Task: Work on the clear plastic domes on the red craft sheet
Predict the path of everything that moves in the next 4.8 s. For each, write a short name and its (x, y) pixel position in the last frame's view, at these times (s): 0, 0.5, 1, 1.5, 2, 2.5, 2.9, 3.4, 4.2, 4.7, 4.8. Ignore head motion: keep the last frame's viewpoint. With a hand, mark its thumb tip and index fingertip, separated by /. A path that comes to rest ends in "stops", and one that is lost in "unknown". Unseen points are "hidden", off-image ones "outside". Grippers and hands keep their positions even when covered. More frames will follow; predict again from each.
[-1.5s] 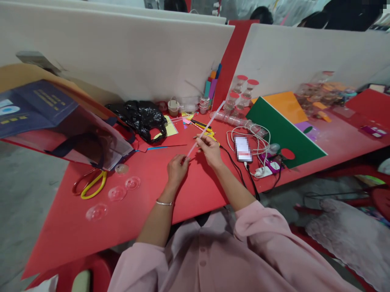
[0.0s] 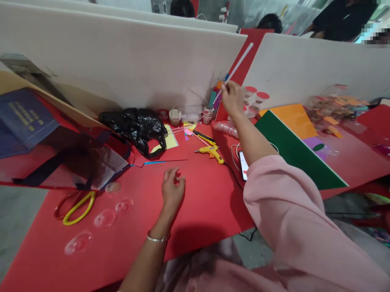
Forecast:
long translucent glue stick: (232, 74) (226, 74) (213, 75) (207, 74) (202, 76) (206, 78) (209, 84) (209, 88) (208, 86) (210, 84) (214, 71)
left hand: (182, 175)/(181, 169) (190, 164)/(191, 160) (190, 151)/(192, 150) (202, 111)/(206, 102) (209, 99)/(209, 102) (208, 103)/(210, 105) (210, 100)/(210, 102) (205, 106)/(206, 107) (201, 103)/(200, 98) stops
right hand: (220, 82)/(220, 90) (216, 85)/(217, 92) (208, 85)/(209, 90) (208, 85)/(208, 88) (206, 87)/(208, 90) (205, 88)/(210, 89) (205, 89)/(209, 90) (208, 86)/(208, 72) (208, 85)/(205, 71) (206, 75)/(208, 75) (211, 61)/(211, 61)

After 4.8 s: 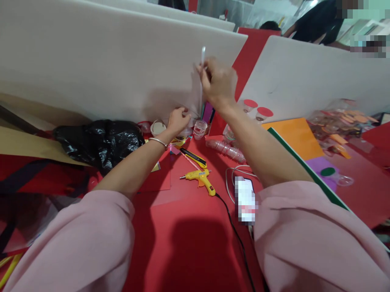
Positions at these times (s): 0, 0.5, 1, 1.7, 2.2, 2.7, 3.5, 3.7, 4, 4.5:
long translucent glue stick: (202, 81) (182, 96) (167, 146) (163, 150) (159, 152) (146, 157) stops
short stack of clear plastic domes: (200, 130) (200, 130) (206, 137) (197, 133) (198, 132) (214, 151) (210, 146) (209, 144) (208, 141) (204, 140)
left hand: (189, 116)/(189, 112) (169, 144)/(166, 133) (144, 158)/(142, 161) (148, 160)/(147, 157) (148, 163)/(148, 159) (169, 195)/(168, 183) (176, 203)/(178, 195) (174, 202)/(176, 195) stops
right hand: (196, 68)/(198, 69) (178, 66)/(186, 81) (214, 134)/(216, 131) (196, 134)/(195, 127) (197, 138)/(194, 125) (176, 170)/(186, 172) (201, 143)/(204, 137) (206, 133)/(214, 130) (205, 131)/(216, 128) (200, 138)/(210, 127)

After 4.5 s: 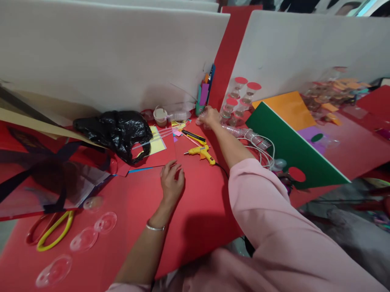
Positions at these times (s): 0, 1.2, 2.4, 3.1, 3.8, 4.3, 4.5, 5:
short stack of clear plastic domes: (202, 120) (180, 191) (183, 189) (184, 189) (165, 188) (165, 187) (163, 190) (155, 202)
single clear plastic dome: hidden hidden hidden (191, 168) (183, 173) (181, 174) (182, 176) (185, 180)
left hand: (181, 170)/(181, 166) (185, 178)/(180, 168) (189, 179)/(184, 166) (190, 181)/(185, 167) (175, 171)/(164, 170) (175, 177)/(162, 171) (174, 178)/(163, 172) (170, 186)/(158, 175)
right hand: (199, 120)/(206, 109) (187, 183)/(180, 169) (188, 178)/(184, 175) (196, 172)/(192, 168) (183, 180)/(181, 177) (181, 184)/(180, 180) (181, 186)/(179, 179) (182, 194)/(180, 181)

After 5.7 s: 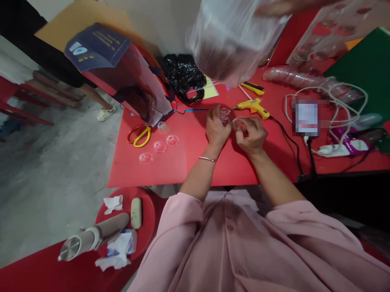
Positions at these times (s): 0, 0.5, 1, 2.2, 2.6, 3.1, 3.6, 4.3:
short stack of clear plastic domes: (224, 116) (216, 114) (217, 114) (217, 107) (220, 106) (227, 110) (225, 109) (224, 109)
single clear plastic dome: (239, 124) (237, 120) (237, 120) (237, 120) (237, 120) (237, 120) (237, 120) (234, 118)
yellow hot glue gun: (253, 105) (253, 105) (253, 105) (253, 105) (253, 105) (256, 101) (264, 101) (272, 99)
left hand: (227, 119)/(220, 105) (221, 114)/(210, 103) (222, 113)/(212, 101) (224, 109)/(219, 101) (225, 111)/(219, 104) (232, 114)/(228, 107) (230, 113)/(227, 105) (226, 115)/(226, 104)
right hand: (238, 127)/(237, 119) (255, 114)/(262, 107) (261, 113)/(270, 107) (256, 109)/(249, 108) (262, 106)/(257, 104) (256, 107)/(263, 106) (265, 105)/(271, 103) (238, 126)/(238, 109)

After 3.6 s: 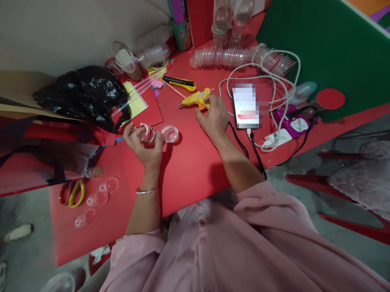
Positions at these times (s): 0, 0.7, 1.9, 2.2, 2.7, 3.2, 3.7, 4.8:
short stack of clear plastic domes: (147, 135) (146, 134) (144, 130) (142, 132) (154, 132) (163, 125) (156, 128) (149, 135)
single clear plastic dome: (170, 134) (167, 136) (172, 126) (171, 129) (172, 128) (173, 126) (173, 124) (171, 138)
left hand: (158, 135)/(146, 130) (154, 138)/(144, 129) (160, 132)/(133, 122) (155, 130)/(134, 122) (164, 126)/(157, 120) (159, 119)/(161, 113) (146, 119)/(157, 120) (137, 104)/(133, 102)
right hand: (197, 107)/(204, 101) (168, 149)/(159, 131) (170, 135)/(164, 115) (167, 135)/(163, 115) (169, 136)/(162, 116) (169, 135)/(162, 116) (167, 135)/(164, 114) (165, 151)/(159, 135)

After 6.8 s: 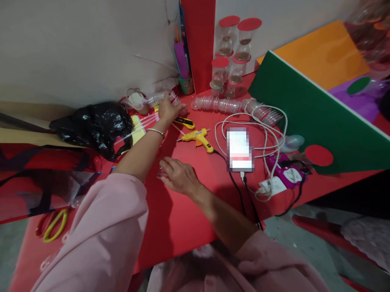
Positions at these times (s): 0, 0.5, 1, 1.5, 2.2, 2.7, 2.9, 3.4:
single clear plastic dome: (163, 171) (168, 159) (156, 173) stops
left hand: (187, 106)/(174, 94) (150, 123)/(152, 134) (154, 169)/(156, 171) (154, 168)/(156, 170) (153, 169)/(155, 176) (151, 168)/(153, 176) (153, 169)/(153, 178) (155, 172)/(157, 179)
right hand: (160, 175)/(158, 162) (161, 165)/(166, 144) (160, 177)/(150, 163) (156, 179)/(151, 161) (161, 179)/(150, 164) (158, 181)/(149, 166) (158, 180)/(150, 165) (161, 177)/(151, 163)

